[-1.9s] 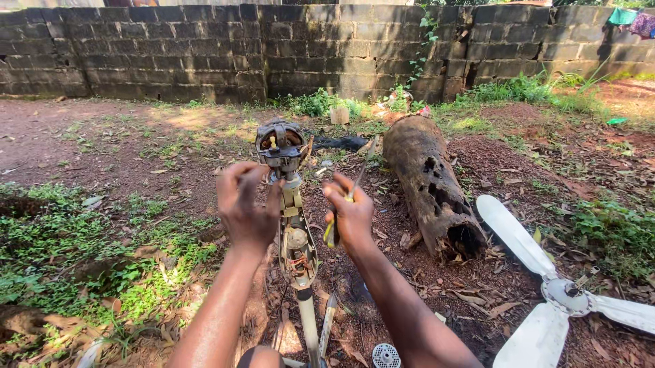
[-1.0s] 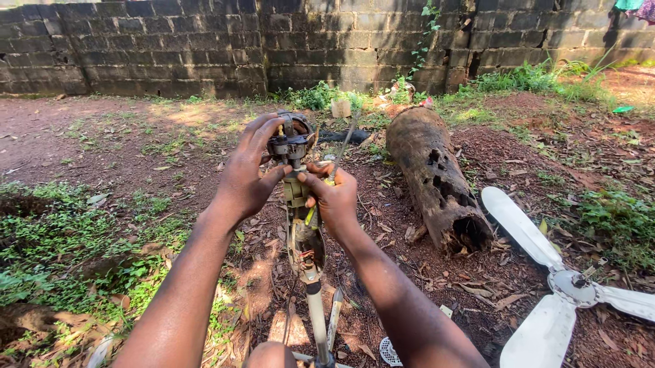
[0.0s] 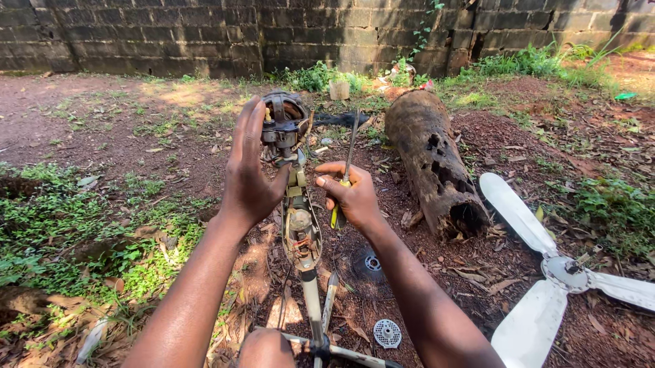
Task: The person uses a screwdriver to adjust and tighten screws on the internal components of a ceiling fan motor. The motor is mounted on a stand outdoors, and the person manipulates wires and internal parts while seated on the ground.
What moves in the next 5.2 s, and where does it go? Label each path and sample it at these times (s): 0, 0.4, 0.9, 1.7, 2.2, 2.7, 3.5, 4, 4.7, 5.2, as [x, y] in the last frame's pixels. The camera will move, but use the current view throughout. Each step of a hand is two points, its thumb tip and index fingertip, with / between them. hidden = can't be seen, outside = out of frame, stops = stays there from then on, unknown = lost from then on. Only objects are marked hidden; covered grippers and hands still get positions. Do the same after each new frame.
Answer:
yellow and black screwdriver: [345, 182] [330, 171] [329, 169] [330, 171] [354, 208] [386, 160] [344, 126] [351, 134] [383, 135] [400, 189]
exposed fan motor on a stand: [285, 121] [285, 122] [283, 122] [286, 125] [303, 129] stops
left hand: [288, 164]/[259, 105] [290, 167]/[260, 107] [296, 166]/[263, 106] [291, 168]/[265, 104] [269, 232]/[246, 207] [242, 208]/[269, 197] [265, 181]/[281, 176] [282, 181]/[312, 171] [291, 166]/[315, 161] [348, 194]/[356, 187]
right hand: [316, 179]/[315, 170] [300, 172]/[303, 160] [308, 162]/[299, 156] [306, 165]/[305, 151] [343, 188]/[333, 171] [383, 147]/[380, 109] [344, 148]/[340, 148] [353, 148]/[355, 141] [363, 136]/[366, 135] [369, 196]/[371, 174]

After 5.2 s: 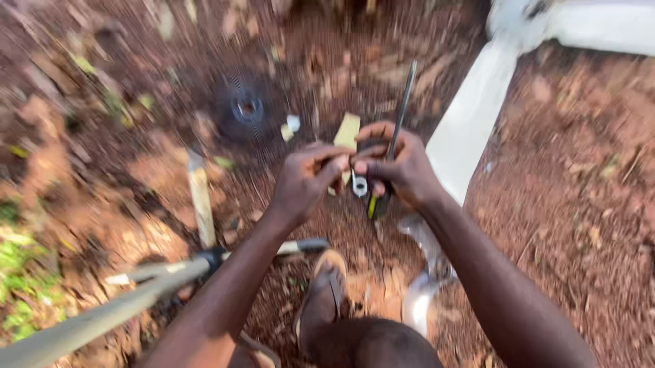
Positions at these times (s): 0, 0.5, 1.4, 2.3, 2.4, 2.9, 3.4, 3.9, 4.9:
yellow and black screwdriver: [391, 153] [412, 255] [324, 297] [327, 302] [328, 305] [308, 255] [299, 231] [292, 220] [299, 214]
small metal screw: hidden hidden [284, 223] [288, 226] [289, 227] [283, 176] hidden hidden hidden
left hand: [337, 162]/[345, 154] [341, 253]/[344, 245] [271, 222]/[283, 214] [275, 226]/[289, 221] [276, 226]/[292, 221] [271, 175]/[283, 171] [286, 158]/[285, 148] [280, 153]/[277, 147] [287, 151]/[283, 144]
right hand: [358, 162]/[361, 140] [398, 252]/[387, 248] [334, 327]/[326, 291] [336, 333]/[326, 295] [337, 332]/[325, 297] [304, 284]/[309, 260] [295, 249]/[298, 226] [291, 241]/[294, 218] [304, 227]/[296, 204]

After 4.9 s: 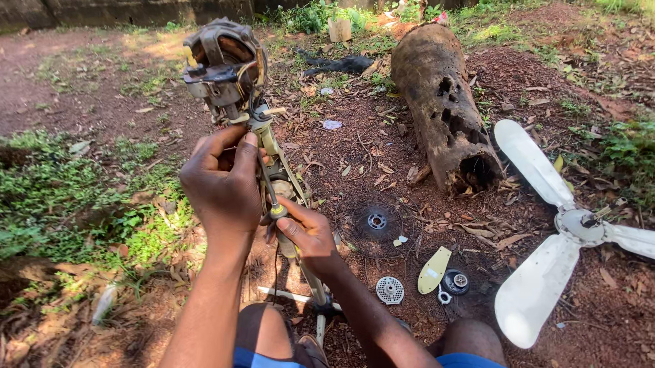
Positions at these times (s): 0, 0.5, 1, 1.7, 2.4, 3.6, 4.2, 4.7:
yellow and black screwdriver: [275, 206] [283, 210] [266, 206] [265, 204] [259, 211] [274, 204] [272, 211] [270, 206]
exposed fan motor on a stand: [225, 67] [225, 67] [225, 67] [225, 67] [225, 67] [180, 73] [193, 74] [195, 73]
left hand: [250, 136]/[246, 127] [257, 141]/[249, 131] [247, 175]/[258, 166] [254, 175]/[259, 163] [249, 177]/[247, 169] [214, 129]/[167, 67] [255, 139]/[163, 72] [255, 128]/[172, 77]
right hand: [280, 221]/[273, 195] [289, 220]/[284, 212] [284, 215]/[270, 214] [271, 230]/[278, 211] [272, 229]/[263, 219] [280, 219]/[277, 213] [270, 224]/[270, 214] [267, 221]/[276, 209]

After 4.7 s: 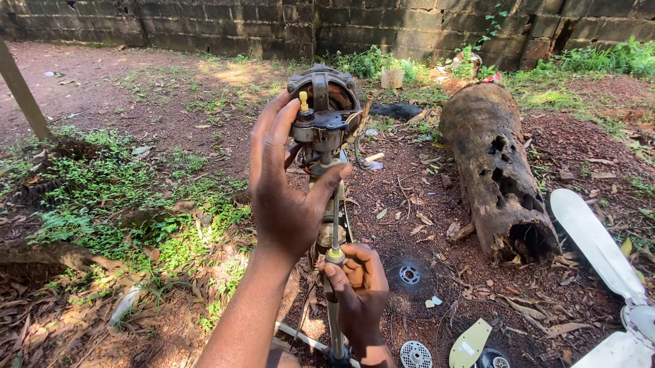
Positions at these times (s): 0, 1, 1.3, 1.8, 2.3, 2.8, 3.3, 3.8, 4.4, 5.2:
yellow and black screwdriver: [335, 248] [338, 246] [345, 247] [338, 251] [341, 252] [342, 247] [345, 248] [343, 247] [347, 246] [357, 244]
left hand: [354, 170]/[295, 108] [346, 170]/[293, 107] [345, 169]/[297, 105] [334, 166]/[294, 106] [331, 166]/[292, 107] [333, 168]/[292, 108] [335, 170]/[292, 111] [334, 163]/[289, 107] [332, 151]/[285, 97] [325, 156]/[280, 98]
right hand: [331, 266]/[340, 253] [341, 262]/[344, 242] [341, 264]/[349, 246] [349, 265]/[332, 243] [357, 264]/[328, 259] [338, 261]/[340, 254] [346, 259]/[340, 253] [352, 254]/[334, 249] [345, 260]/[349, 246] [366, 255]/[361, 244]

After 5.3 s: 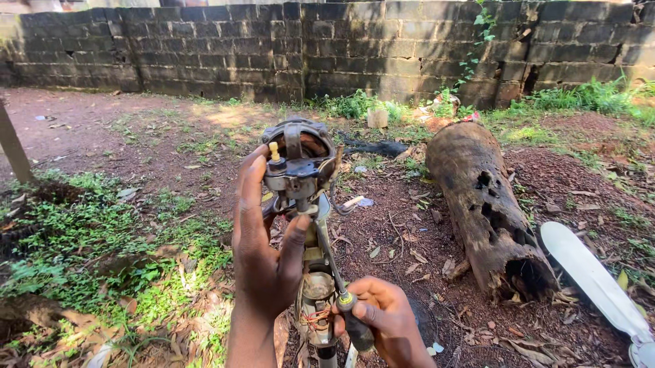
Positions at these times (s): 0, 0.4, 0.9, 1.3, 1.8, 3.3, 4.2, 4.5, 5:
yellow and black screwdriver: [344, 294] [346, 290] [341, 288] [328, 303] [333, 298] [332, 297] [324, 293] [328, 288] [327, 288]
left hand: [305, 215]/[259, 157] [304, 210]/[255, 169] [300, 212]/[252, 169] [304, 213]/[257, 175] [308, 214]/[260, 176] [288, 235]/[279, 228] [326, 257]/[323, 247] [329, 256]/[323, 246] [330, 252]/[319, 244]
right hand: [353, 301]/[341, 296] [345, 307]/[349, 294] [335, 315]/[343, 291] [338, 316]/[311, 314] [335, 312]/[323, 305] [345, 307]/[312, 302] [330, 314]/[318, 309] [322, 318]/[332, 302] [337, 322]/[323, 298]

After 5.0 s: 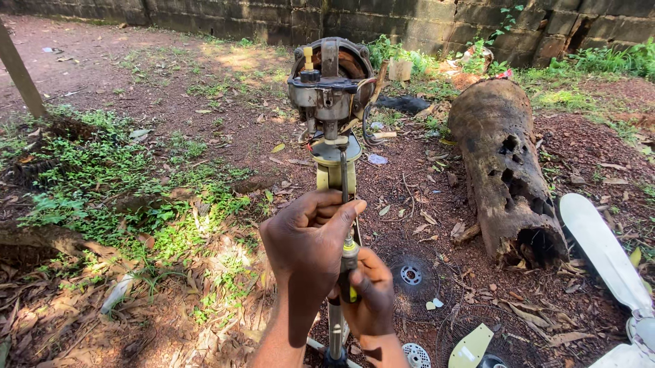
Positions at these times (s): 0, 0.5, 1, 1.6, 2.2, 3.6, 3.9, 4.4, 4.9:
yellow and black screwdriver: [348, 241] [348, 241] [336, 243] [327, 241] [330, 245] [336, 248] [337, 270] [338, 279] [337, 279]
left hand: [356, 205]/[344, 196] [356, 199]/[338, 200] [342, 199]/[328, 198] [334, 198]/[330, 190] [334, 196]/[328, 188] [339, 190]/[326, 187] [339, 177]/[300, 164] [341, 152]/[305, 139] [343, 150]/[315, 134]
right hand: [355, 275]/[341, 252] [370, 261]/[344, 268] [348, 279]/[336, 263] [340, 282]/[326, 270] [353, 277]/[322, 272] [356, 281]/[328, 297] [337, 286]/[328, 262] [342, 289]/[327, 265] [346, 291]/[335, 267]

